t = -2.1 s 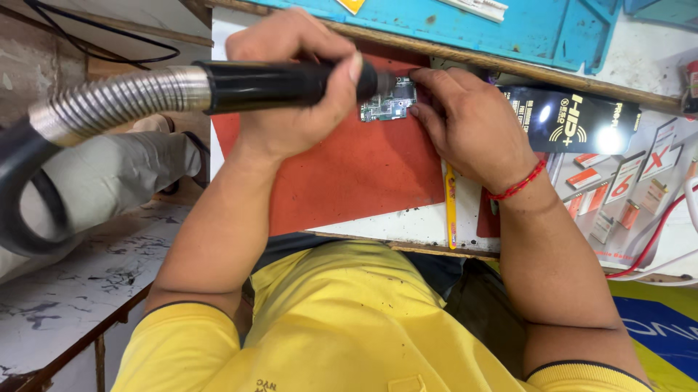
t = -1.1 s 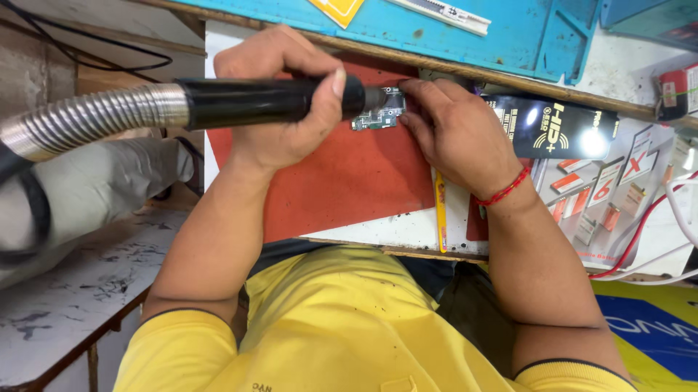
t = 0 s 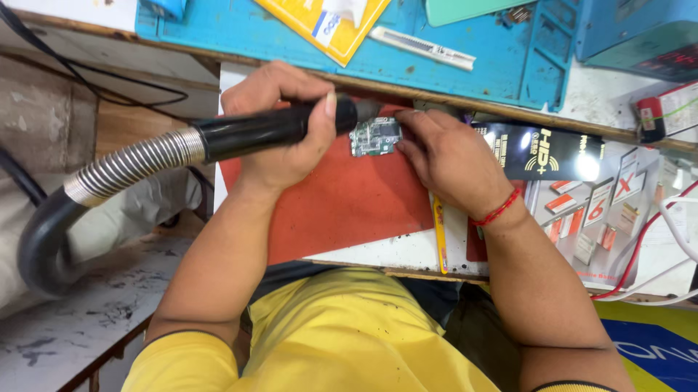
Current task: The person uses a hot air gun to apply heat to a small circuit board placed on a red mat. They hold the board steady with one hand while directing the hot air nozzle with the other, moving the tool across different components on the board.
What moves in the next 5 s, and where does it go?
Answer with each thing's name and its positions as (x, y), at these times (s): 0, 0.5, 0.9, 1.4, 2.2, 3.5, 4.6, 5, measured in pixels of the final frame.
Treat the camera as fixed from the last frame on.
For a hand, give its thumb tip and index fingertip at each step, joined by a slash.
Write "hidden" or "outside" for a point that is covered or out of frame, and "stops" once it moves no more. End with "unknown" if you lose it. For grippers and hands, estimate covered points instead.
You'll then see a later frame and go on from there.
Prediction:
black hot air gun with hose: (249, 133) (246, 124) (262, 127) (246, 124) (252, 124) (252, 129) stops
left hand: (333, 98)/(321, 93) (331, 96)/(321, 103) (342, 123)/(329, 123) (331, 113)/(319, 112) (340, 119)/(326, 121) (337, 102)/(326, 100) (347, 129)/(335, 121) (342, 109)/(329, 106)

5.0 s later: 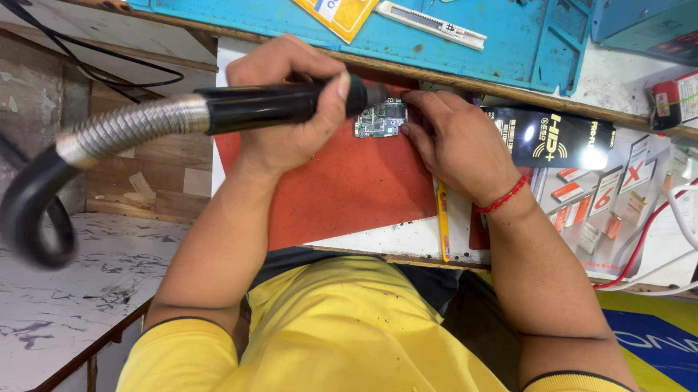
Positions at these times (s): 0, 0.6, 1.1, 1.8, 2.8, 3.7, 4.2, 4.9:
black hot air gun with hose: (256, 107) (255, 107) (262, 111) (272, 113) (255, 100) (262, 106) (265, 100) (267, 100)
left hand: (349, 84)/(335, 80) (346, 84)/(335, 80) (354, 91)/(340, 88) (357, 93)/(343, 89) (346, 74)/(334, 73) (355, 85)/(340, 82) (362, 96)/(351, 89) (356, 84)/(344, 81)

